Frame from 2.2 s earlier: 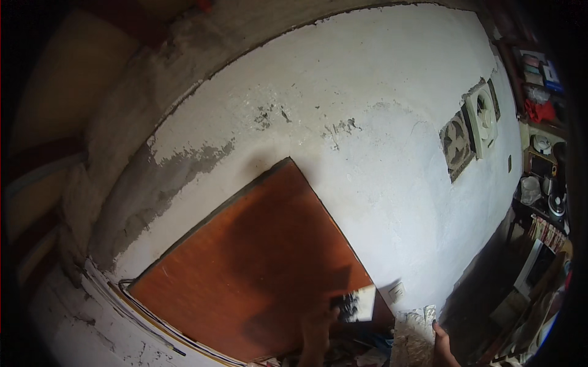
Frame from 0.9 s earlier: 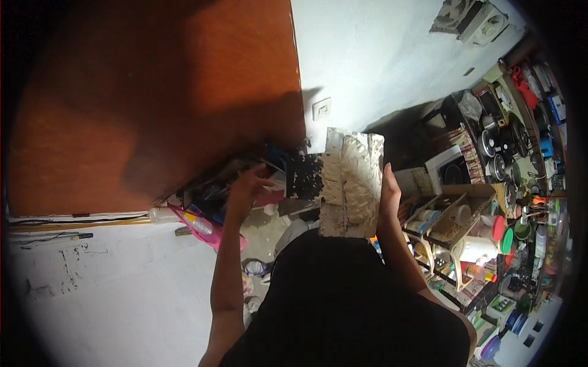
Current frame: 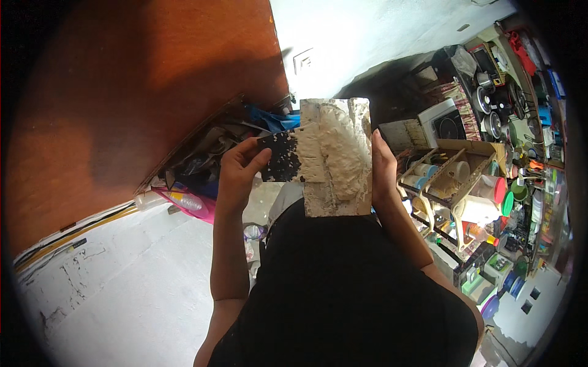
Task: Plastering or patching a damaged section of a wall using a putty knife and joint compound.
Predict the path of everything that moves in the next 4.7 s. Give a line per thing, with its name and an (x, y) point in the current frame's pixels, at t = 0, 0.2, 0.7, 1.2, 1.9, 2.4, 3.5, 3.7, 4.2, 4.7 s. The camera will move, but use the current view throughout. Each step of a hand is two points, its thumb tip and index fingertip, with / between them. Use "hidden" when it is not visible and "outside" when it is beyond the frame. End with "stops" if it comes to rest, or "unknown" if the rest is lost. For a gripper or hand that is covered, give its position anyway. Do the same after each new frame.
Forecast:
dark metal putty scraper blade: (290, 157) (275, 152) (279, 162) (298, 170) (300, 177) (282, 168) (282, 149) (292, 154) (286, 156) (275, 149)
left hand: (270, 150)/(272, 145) (249, 149)/(249, 140) (260, 161)/(258, 152) (280, 169)/(279, 160) (279, 174)/(280, 163) (264, 167)/(263, 156) (265, 149)/(262, 139) (269, 151)/(269, 143) (262, 151)/(261, 144) (251, 145)/(251, 137)
right hand: (376, 129)/(351, 125) (373, 126)/(348, 122) (373, 122)/(345, 117) (375, 123)/(347, 117) (375, 129)/(347, 122) (375, 128)/(347, 120) (372, 131)/(343, 123) (372, 131)/(343, 124) (370, 132)/(338, 126) (370, 136)/(341, 129)

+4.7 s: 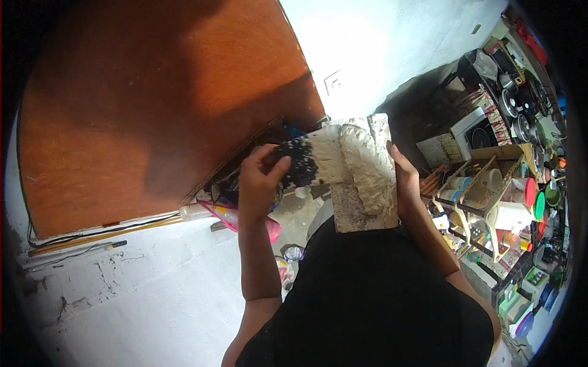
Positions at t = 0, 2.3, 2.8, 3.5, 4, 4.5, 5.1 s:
rectangular board with joint compound: (362, 173) hidden hidden (363, 147) stops

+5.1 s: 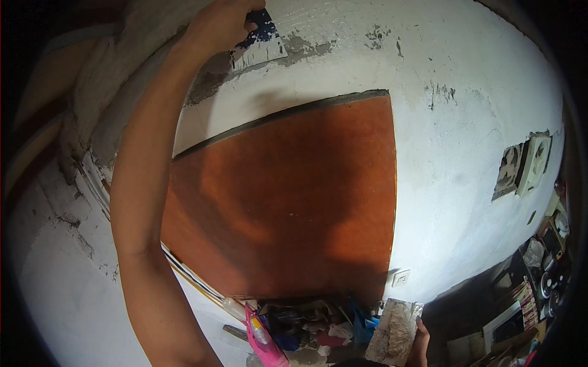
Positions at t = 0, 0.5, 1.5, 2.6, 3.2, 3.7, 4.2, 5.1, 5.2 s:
dark metal putty scraper blade: (255, 41) (249, 30) (225, 9) (363, 310) (372, 339) stops
left hand: (257, 26)/(265, 15) (237, 18)/(245, 8) outside (352, 304)/(348, 302) (368, 335)/(363, 334) (368, 334)/(364, 333) (365, 333)/(361, 331) (360, 330)/(363, 325) (360, 331)/(361, 324)
right hand: (420, 317)/(406, 313) (421, 321)/(408, 316) (427, 322)/(411, 318) (426, 327)/(410, 320) (428, 328)/(414, 323) unknown

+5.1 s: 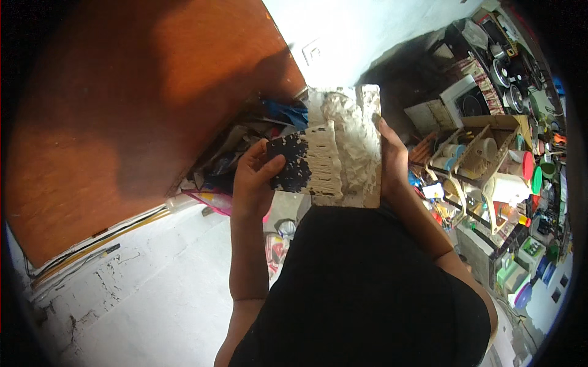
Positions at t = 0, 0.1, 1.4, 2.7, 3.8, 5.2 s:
rectangular board with joint compound: (345, 147) (346, 146) (353, 125) (360, 119) (357, 121) (353, 125)
right hand: (382, 118)/(357, 113) (382, 120)/(354, 114) (383, 97)/(353, 92) (385, 92)/(356, 89) (389, 95)/(365, 92) (385, 95)/(355, 92)

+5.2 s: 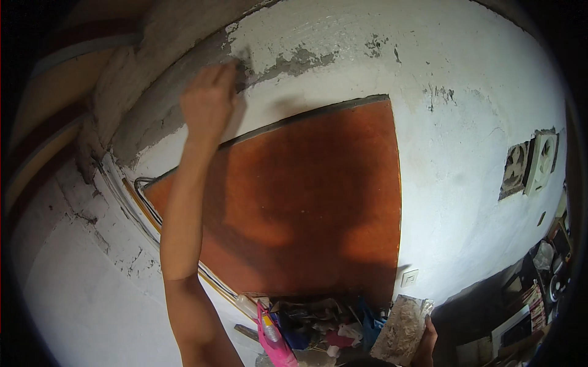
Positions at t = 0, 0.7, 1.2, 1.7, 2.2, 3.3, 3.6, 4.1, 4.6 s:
dark metal putty scraper blade: (231, 69) (252, 81) (255, 53) (264, 80) (373, 310) (383, 337) (377, 330) stops
rectangular board with joint compound: (402, 328) (402, 332) (400, 336) (403, 344) (403, 340) (404, 339) (411, 337) (419, 336) (414, 335)
left hand: (229, 83)/(234, 62) (245, 93)/(254, 74) (248, 74)/(263, 53) (254, 96)/(263, 80) (363, 301)/(361, 299) (376, 334)/(371, 336) (368, 325)/(362, 327) (367, 322)/(368, 322) (371, 325)/(371, 324)
right hand: (431, 315)/(415, 309) (431, 320)/(415, 313) (429, 324)/(413, 316) (433, 332)/(419, 324) (434, 330)/(420, 325) (437, 325)/(425, 321) (443, 323)/(432, 318) stops

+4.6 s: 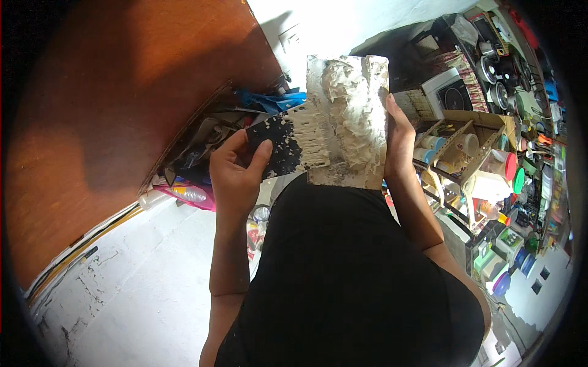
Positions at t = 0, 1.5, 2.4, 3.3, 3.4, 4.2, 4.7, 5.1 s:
rectangular board with joint compound: (347, 122) (325, 120) (323, 115) (327, 116) (327, 116) (329, 117) (328, 123) (337, 120)
right hand: (390, 93)/(365, 85) (361, 93)/(332, 87) (359, 89)/(331, 84) (357, 93)/(331, 88) unknown

